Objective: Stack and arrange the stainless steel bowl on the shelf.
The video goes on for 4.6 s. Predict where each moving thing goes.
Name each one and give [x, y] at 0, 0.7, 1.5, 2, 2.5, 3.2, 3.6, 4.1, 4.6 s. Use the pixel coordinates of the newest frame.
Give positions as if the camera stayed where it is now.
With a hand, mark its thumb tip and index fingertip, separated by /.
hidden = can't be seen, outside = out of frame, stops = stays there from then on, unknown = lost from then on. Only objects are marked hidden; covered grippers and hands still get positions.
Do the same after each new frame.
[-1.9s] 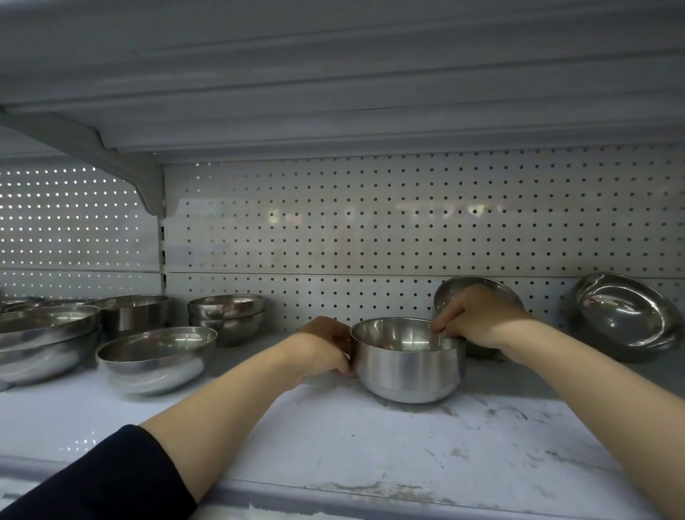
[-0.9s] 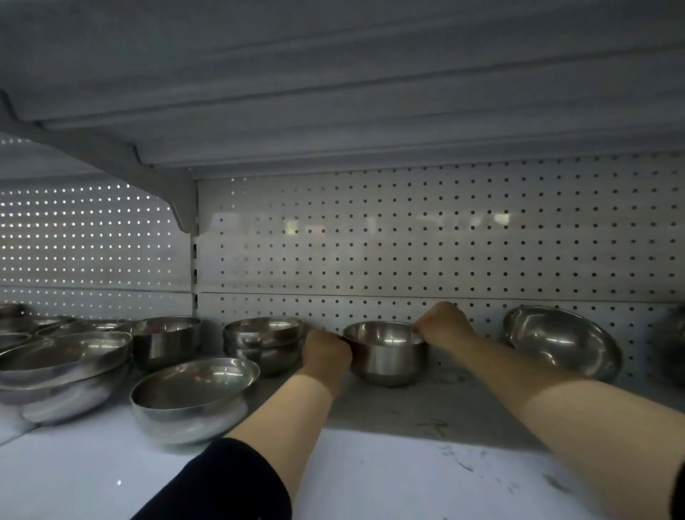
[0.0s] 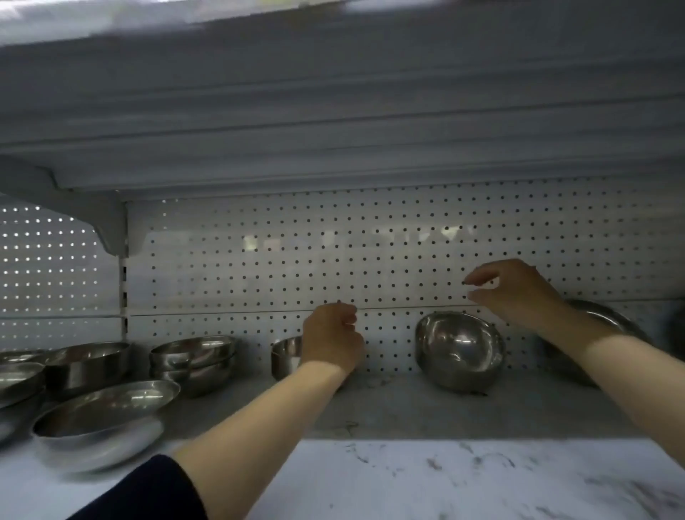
large deep stainless steel bowl: [459, 351] [462, 353] [276, 402] [274, 417] [280, 418] [287, 419] stops
shiny stainless steel bowl: [592, 337] [592, 337] [592, 337] [592, 337] [592, 337] [592, 337] [580, 343] [571, 331] [462, 357]
left hand: [344, 325]/[351, 301] [412, 386]/[433, 385] [217, 426]/[242, 421] [249, 448]/[251, 431] [366, 398]/[366, 358] [544, 358]/[523, 343] [552, 373]/[553, 367] [532, 336]/[545, 337] [415, 372]/[403, 358]
right hand: [467, 293]/[460, 279] [497, 350]/[498, 362] [330, 382]/[332, 388] [321, 400]/[328, 414] [504, 343]/[495, 317] [633, 333]/[637, 334] [627, 338]/[633, 329] [614, 333]/[611, 345] [487, 343]/[491, 353]

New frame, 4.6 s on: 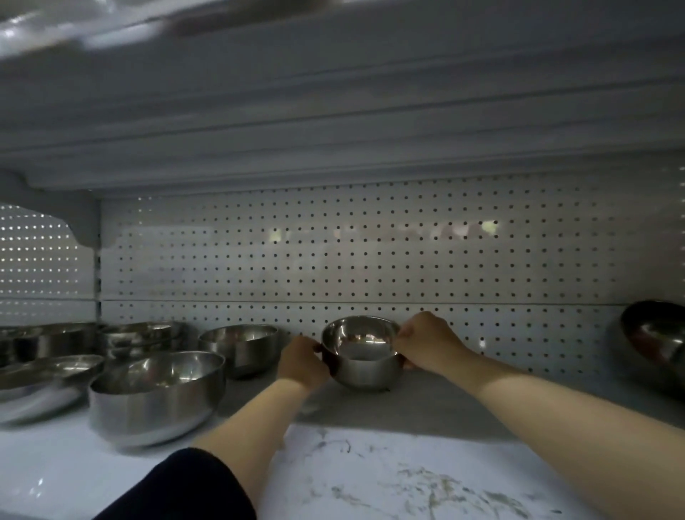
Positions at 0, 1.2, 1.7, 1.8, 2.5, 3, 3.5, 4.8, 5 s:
deep stainless steel bowl: outside outside outside outside [623, 345] [388, 358] [320, 388] stops
small stainless steel bowl: [653, 341] [653, 341] [653, 341] [653, 341] [653, 341] [653, 341] [653, 341] outside outside
left hand: [325, 363]/[321, 350] [341, 369]/[319, 375] [489, 377]/[483, 370] [530, 385]/[524, 372] [533, 393]/[500, 353] [385, 419]/[364, 359] [305, 451]/[292, 402] [624, 376]/[615, 364] [640, 372]/[637, 372]
right hand: [389, 339]/[394, 349] [410, 323]/[412, 324] [670, 352]/[679, 362] outside [649, 358]/[616, 333] [423, 372]/[429, 378] [341, 400]/[344, 400] outside/[671, 364] outside/[674, 371]

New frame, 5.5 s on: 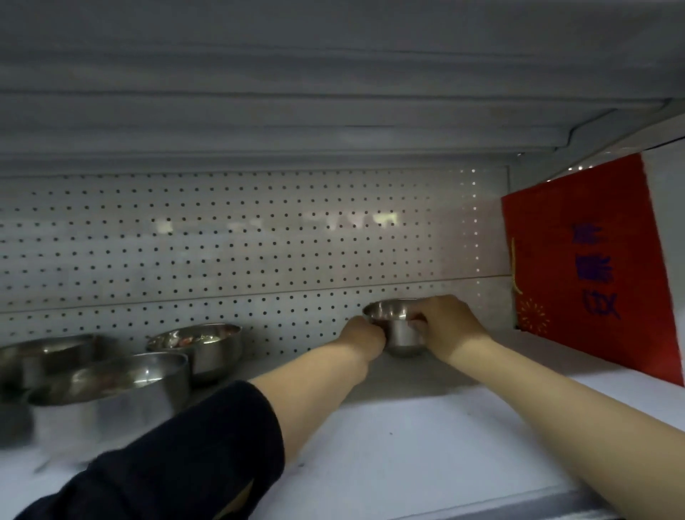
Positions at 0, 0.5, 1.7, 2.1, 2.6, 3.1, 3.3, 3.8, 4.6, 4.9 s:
small stainless steel bowl: [397, 326] [273, 340] [277, 349] outside hidden hidden hidden hidden hidden hidden
left hand: [374, 333]/[384, 340] [257, 347]/[263, 347] [249, 374]/[284, 343] outside unknown
right hand: [414, 317]/[402, 320] [308, 325]/[302, 339] [298, 331]/[288, 325] outside unknown

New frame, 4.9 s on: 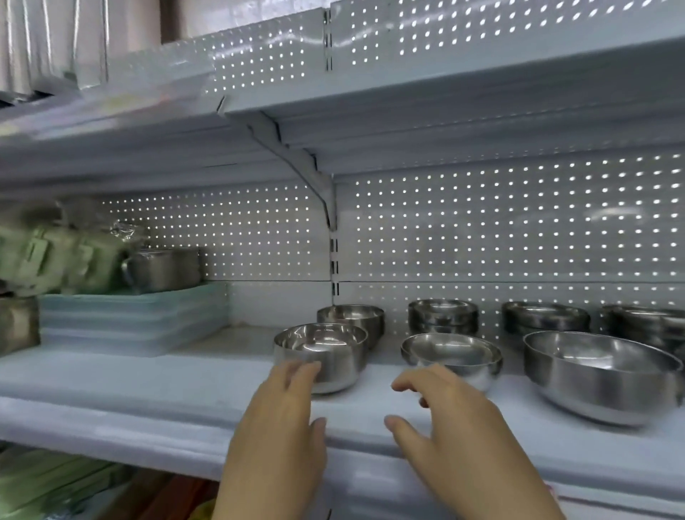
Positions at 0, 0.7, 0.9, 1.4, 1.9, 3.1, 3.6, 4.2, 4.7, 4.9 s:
straight-sided steel bowl: [321, 356] [312, 357] [313, 356] [311, 356] [312, 357] [344, 279] [346, 296] [354, 303] stops
left hand: [328, 395]/[324, 335] [305, 388]/[297, 339] [305, 393]/[297, 343] [307, 391]/[292, 338] [306, 389]/[294, 340] [318, 284]/[315, 274] [318, 297]/[320, 291] [328, 287]/[349, 274] [542, 360]/[569, 350] [541, 371]/[546, 365]
right hand: [373, 400]/[375, 364] [334, 362]/[339, 333] [337, 371]/[343, 345] [335, 374]/[341, 351] [313, 376]/[334, 347] [357, 281]/[363, 279] [358, 301]/[369, 299] [389, 288]/[384, 282] [646, 385]/[641, 376] [655, 407]/[660, 405]

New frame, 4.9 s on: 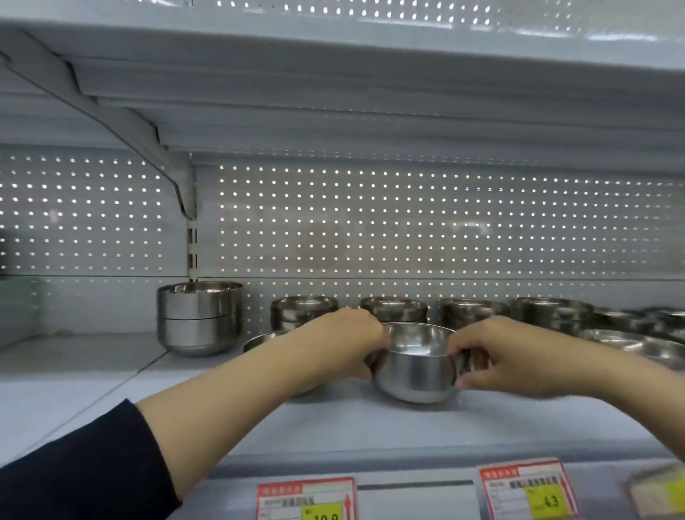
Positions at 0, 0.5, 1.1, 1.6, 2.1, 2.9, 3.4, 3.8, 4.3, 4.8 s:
straight-sided steel bowl: [416, 362] [296, 244] [197, 263] [202, 275] stops
shallow rounded steel bowl: [268, 348] [268, 348] [268, 348] [268, 348] [268, 348] [290, 360] [305, 246] [307, 289] [305, 300] [306, 299]
left hand: [371, 361]/[376, 355] [267, 260]/[274, 231] [169, 273]/[181, 256] [170, 284]/[184, 261] [212, 299]/[223, 275] [256, 382]/[256, 359] [279, 261]/[274, 254] [288, 299]/[283, 293] [283, 302]/[278, 300] [289, 301]/[282, 287]
right hand: [449, 385]/[451, 383] [334, 267]/[327, 252] [230, 275]/[225, 267] [226, 281]/[228, 276] [266, 296]/[257, 287] [327, 364]/[320, 365] [333, 249]/[326, 250] [328, 285]/[326, 286] [327, 295]/[323, 294] [325, 299]/[322, 293]

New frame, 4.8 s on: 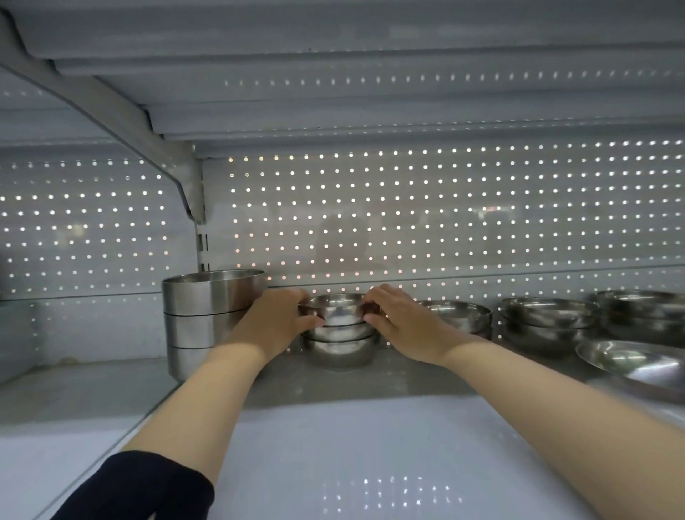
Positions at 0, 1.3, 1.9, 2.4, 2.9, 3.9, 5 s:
shallow rounded steel bowl: [338, 309] [313, 310] stops
shallow rounded steel bowl: [637, 375] [599, 376] [455, 247] [445, 294] [450, 302] [506, 299] [506, 299]
shallow rounded steel bowl: hidden outside outside outside outside outside [562, 275]
left hand: [321, 315]/[311, 298] [612, 400]/[575, 375] [450, 266]/[441, 254] [436, 306]/[430, 303] [435, 313]/[434, 311] outside [565, 288]/[549, 280]
right hand: [365, 310]/[359, 302] [660, 363]/[681, 380] [498, 241]/[487, 244] [475, 293]/[467, 291] [481, 302]/[471, 306] outside [596, 270]/[587, 271]

